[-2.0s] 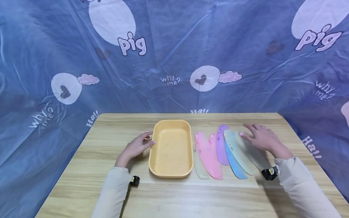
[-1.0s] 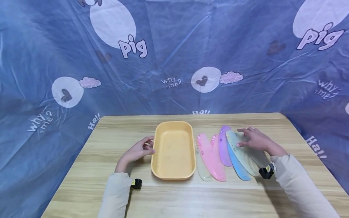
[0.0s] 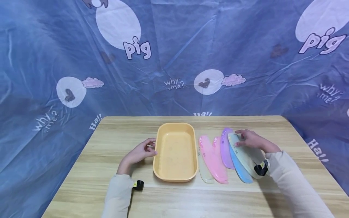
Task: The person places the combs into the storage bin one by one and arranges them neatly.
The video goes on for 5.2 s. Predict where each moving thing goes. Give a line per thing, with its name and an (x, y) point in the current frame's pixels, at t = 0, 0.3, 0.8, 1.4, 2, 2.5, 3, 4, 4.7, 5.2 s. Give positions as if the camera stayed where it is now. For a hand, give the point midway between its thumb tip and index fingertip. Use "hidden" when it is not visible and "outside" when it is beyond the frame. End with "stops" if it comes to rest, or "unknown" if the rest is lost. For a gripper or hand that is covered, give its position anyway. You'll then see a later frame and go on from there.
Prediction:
translucent cream comb: (245, 155) (245, 155) (245, 156) (248, 158) (244, 153) (238, 144) (231, 136) (207, 132) (200, 134) (195, 136)
right hand: (240, 139) (238, 139) (240, 140) (243, 138) (249, 130) (249, 124) (248, 117) (226, 113) (219, 115) (213, 117)

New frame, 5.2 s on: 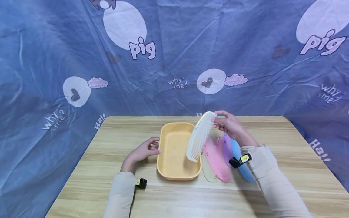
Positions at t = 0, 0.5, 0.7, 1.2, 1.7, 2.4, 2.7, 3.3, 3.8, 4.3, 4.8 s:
translucent cream comb: (200, 136) (195, 141) (194, 143) (191, 147) (191, 147) (190, 148) (190, 148) (190, 148) (190, 149) (185, 154) (185, 154)
right hand: (217, 117) (210, 121) (207, 122) (202, 125) (200, 127) (199, 127) (198, 127) (197, 128) (196, 128) (198, 126) (203, 125)

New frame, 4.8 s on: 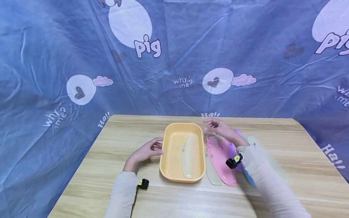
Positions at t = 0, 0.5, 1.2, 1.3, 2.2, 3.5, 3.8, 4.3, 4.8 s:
right hand: (208, 126) (214, 130) (217, 136) (217, 137) (215, 142) (218, 142) (218, 141) (219, 141) (223, 137)

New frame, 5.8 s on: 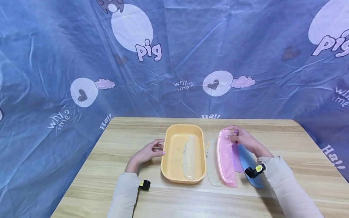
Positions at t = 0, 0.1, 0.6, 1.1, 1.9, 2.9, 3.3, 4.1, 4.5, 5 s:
pink comb: (226, 157) (226, 157) (224, 155) (216, 154) (201, 149) (183, 144) (181, 145) (176, 149) (176, 150) (174, 152)
right hand: (231, 135) (231, 135) (230, 134) (222, 132) (211, 126) (197, 124) (194, 124) (187, 129) (185, 131) (183, 133)

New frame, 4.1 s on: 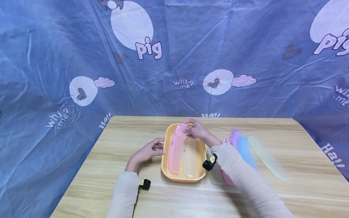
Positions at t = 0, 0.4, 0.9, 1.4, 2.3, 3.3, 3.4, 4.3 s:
pink comb: (177, 148) (176, 149) (175, 151) (175, 153) (176, 156) stops
right hand: (187, 128) (186, 130) (183, 132) (183, 134) (184, 131) (198, 124) (202, 122) (231, 123)

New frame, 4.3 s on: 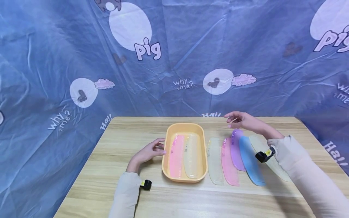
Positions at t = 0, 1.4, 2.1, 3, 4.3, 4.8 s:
blue comb: (250, 160) (250, 160) (256, 164) (256, 163) (255, 165) (255, 168)
right hand: (231, 122) (255, 139) (254, 142) (253, 144) (256, 145) (256, 144)

